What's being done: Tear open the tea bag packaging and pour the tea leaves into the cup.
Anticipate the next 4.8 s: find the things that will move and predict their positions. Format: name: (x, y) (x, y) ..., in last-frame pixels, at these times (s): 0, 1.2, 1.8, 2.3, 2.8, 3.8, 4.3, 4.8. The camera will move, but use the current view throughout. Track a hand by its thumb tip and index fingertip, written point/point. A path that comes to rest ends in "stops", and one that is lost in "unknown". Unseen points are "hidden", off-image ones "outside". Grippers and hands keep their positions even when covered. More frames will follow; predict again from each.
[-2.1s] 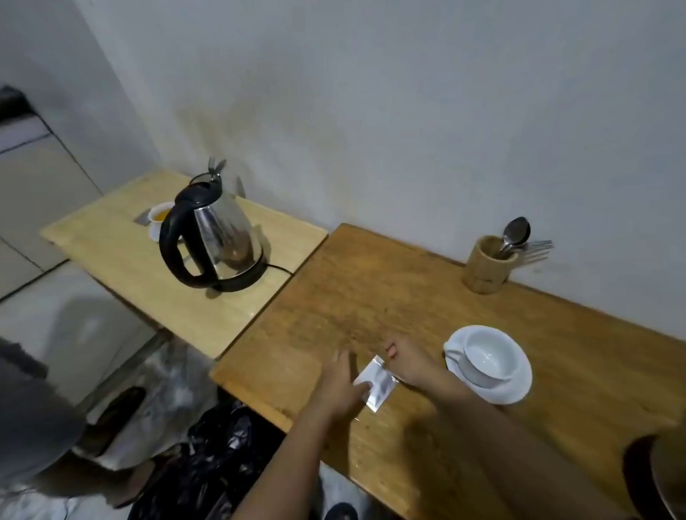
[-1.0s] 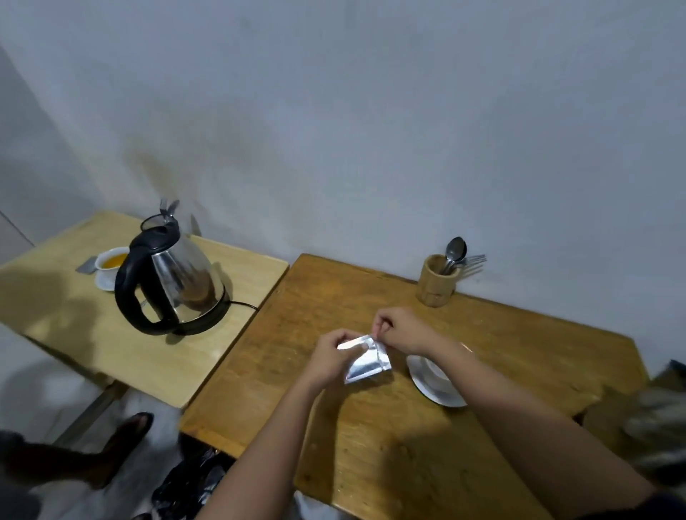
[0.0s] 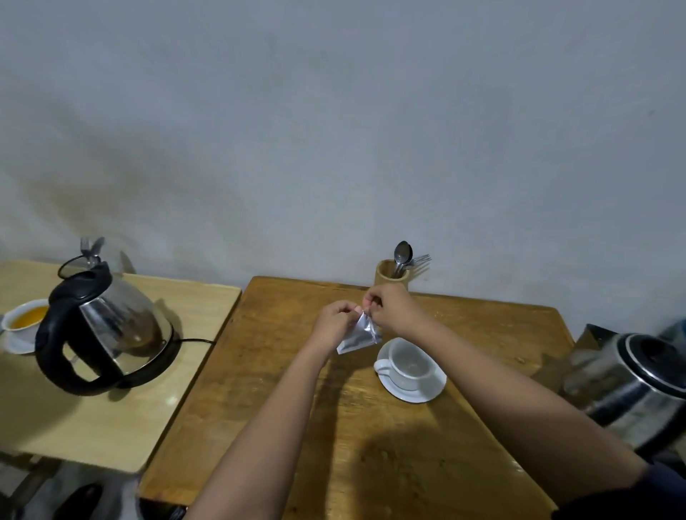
silver foil tea sachet: (359, 335) (338, 322) (321, 321) (305, 317) (285, 329) (316, 324) (421, 312) (418, 348)
narrow silver foil strip: hidden hidden hidden hidden (340, 393) (322, 426) stops
left hand: (359, 311)/(365, 316) (346, 309)/(351, 315) (328, 308)/(334, 309) (308, 302)/(307, 302) (287, 318)/(290, 318) (315, 320)/(312, 319) (414, 314)/(409, 303) (417, 344)/(417, 339)
right hand: (374, 306)/(364, 314) (348, 293)/(342, 300) (343, 304)/(341, 310) (340, 301)/(340, 308) (342, 370)/(334, 376) (324, 335)/(331, 323) (423, 316)/(423, 315) (431, 345)/(436, 344)

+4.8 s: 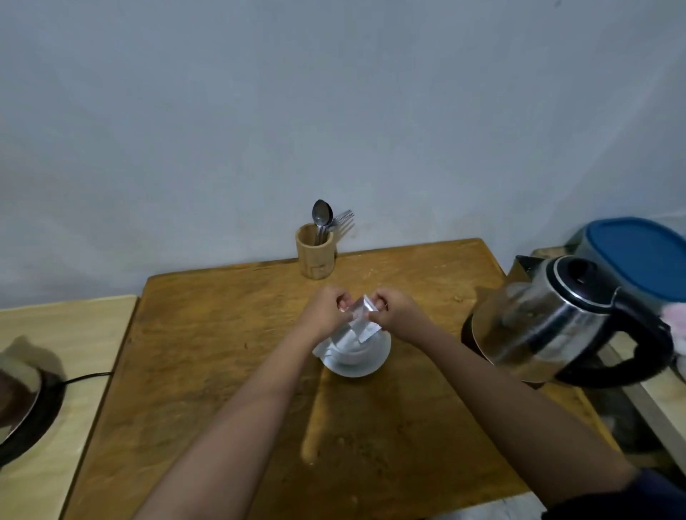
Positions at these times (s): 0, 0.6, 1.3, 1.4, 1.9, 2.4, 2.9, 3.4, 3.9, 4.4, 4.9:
silver foil tea sachet: (355, 321) (349, 319) (353, 322) (353, 323) (352, 323) (353, 322) (343, 312) (269, 372) (272, 417) (274, 420) (281, 428)
left hand: (354, 316)/(353, 311) (341, 318)/(341, 321) (345, 315)/(347, 315) (344, 315)/(348, 312) (344, 317)/(347, 313) (345, 319)/(346, 317) (332, 311)/(333, 309) (248, 376)/(243, 374) (246, 425)/(247, 421) (248, 432)/(245, 407) (262, 403)/(262, 385)
right hand: (369, 313)/(373, 311) (359, 313)/(358, 316) (358, 317)/(361, 320) (359, 317)/(361, 322) (358, 316)/(353, 313) (360, 321)/(357, 316) (355, 309)/(346, 305) (276, 366)/(270, 356) (280, 407)/(270, 403) (288, 427)/(277, 422) (353, 310)/(343, 302)

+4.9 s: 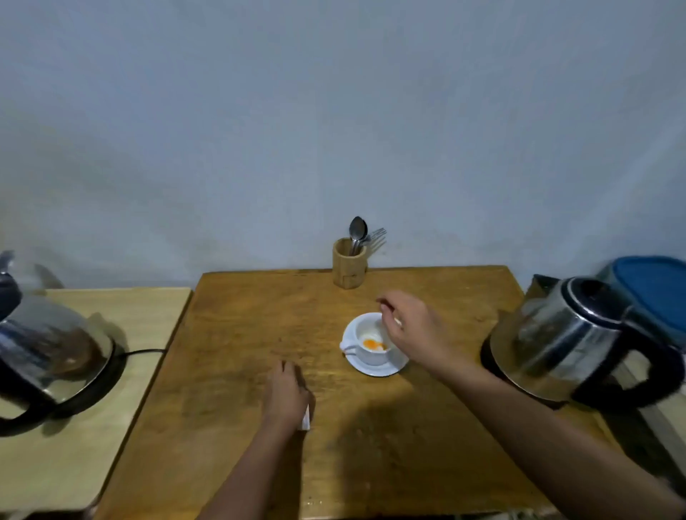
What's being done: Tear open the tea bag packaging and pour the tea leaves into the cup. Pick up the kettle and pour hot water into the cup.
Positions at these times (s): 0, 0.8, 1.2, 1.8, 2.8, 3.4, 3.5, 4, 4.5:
silver foil tea sachet: (305, 418) (283, 403) stops
steel electric kettle with black handle: (565, 342) (564, 344) (562, 345) (547, 328) (463, 326) (464, 328) (463, 329) stops
left hand: (294, 385)/(295, 371) (352, 333)/(356, 341) (353, 337)/(358, 341) (355, 332)/(362, 338) (353, 331)/(361, 336) (352, 330)/(359, 336) stops
right hand: (384, 305)/(375, 298) outside/(667, 358) outside/(660, 363) (651, 287)/(630, 314) (496, 257)/(507, 280) (482, 257)/(493, 279) (482, 259)/(493, 283) (482, 263)/(494, 286) (476, 262)/(484, 287)

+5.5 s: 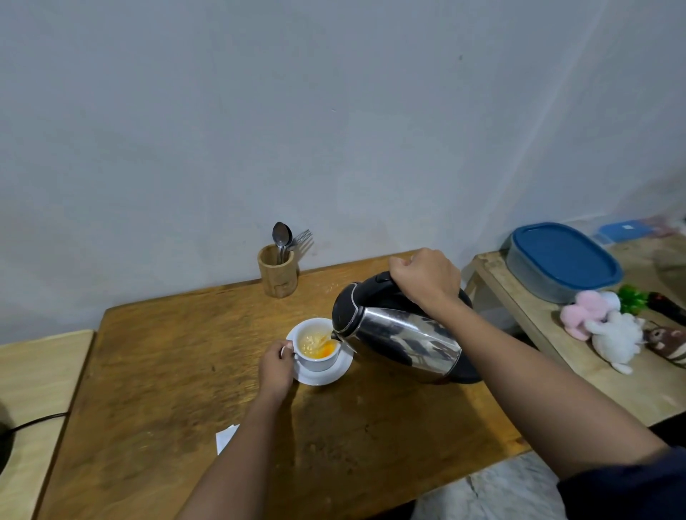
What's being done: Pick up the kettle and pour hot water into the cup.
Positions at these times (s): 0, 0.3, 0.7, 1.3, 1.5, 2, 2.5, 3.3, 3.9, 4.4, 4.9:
steel electric kettle with black handle: (399, 330) (399, 329) (400, 327) (402, 329) (404, 329) (402, 328) (401, 327) (396, 312) (457, 304) (464, 305) (467, 322)
right hand: (400, 260)/(412, 282) (402, 260)/(414, 281) (402, 258)/(414, 280) (406, 259)/(418, 281) (407, 260)/(418, 282) (406, 260)/(417, 282) (404, 260)/(415, 281) (464, 260)/(458, 288) (557, 281)/(538, 296) (567, 290)/(553, 303) (580, 311)/(568, 314)

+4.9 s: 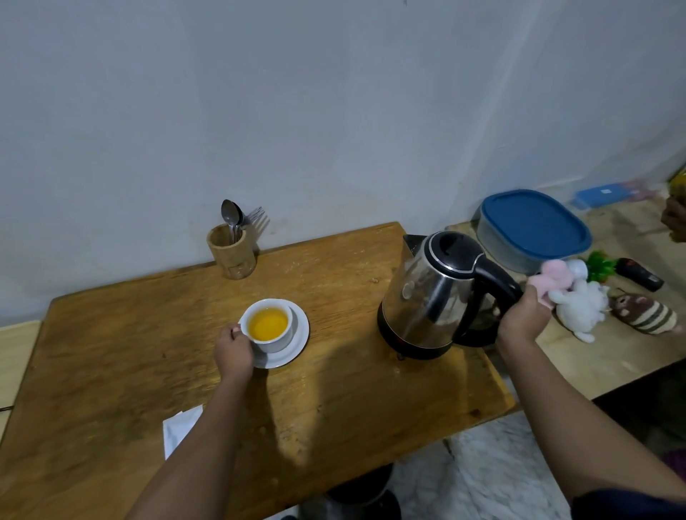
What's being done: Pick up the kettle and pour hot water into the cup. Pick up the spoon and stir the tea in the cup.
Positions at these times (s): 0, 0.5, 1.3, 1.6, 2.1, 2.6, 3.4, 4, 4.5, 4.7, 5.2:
steel electric kettle with black handle: (434, 296) (432, 295) (451, 287) stops
metal spoon: (233, 224) (233, 224) (233, 224) (232, 225) (236, 230) (218, 184) (270, 308) (264, 303) (269, 310) (267, 309) (262, 311)
right hand: (528, 284)/(515, 287) (524, 274)/(501, 278) (247, 230)/(245, 239) (222, 234)/(229, 240) (227, 235)/(233, 238) (211, 189)/(217, 191) (275, 291)/(276, 298) (256, 292)/(257, 295) (267, 281)/(269, 294) (274, 280)/(276, 295) (253, 302)/(258, 304)

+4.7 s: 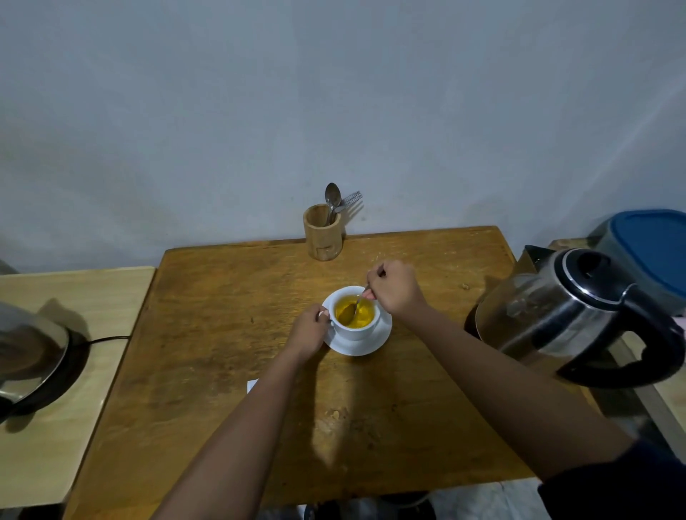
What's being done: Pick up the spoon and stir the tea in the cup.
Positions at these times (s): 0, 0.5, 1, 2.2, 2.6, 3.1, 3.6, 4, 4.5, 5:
metal spoon: (360, 297) (356, 299) (350, 299) (359, 301) (349, 300) (359, 312) (351, 302) (355, 310) (357, 284) (388, 278)
right hand: (374, 270)/(372, 284) (351, 288)/(354, 291) (344, 278)/(351, 291) (354, 285)/(357, 290) (349, 286)/(349, 294) (353, 292)/(356, 299) (348, 293)/(348, 300) (348, 286)/(352, 294) (358, 274)/(359, 277) (392, 256)/(392, 264)

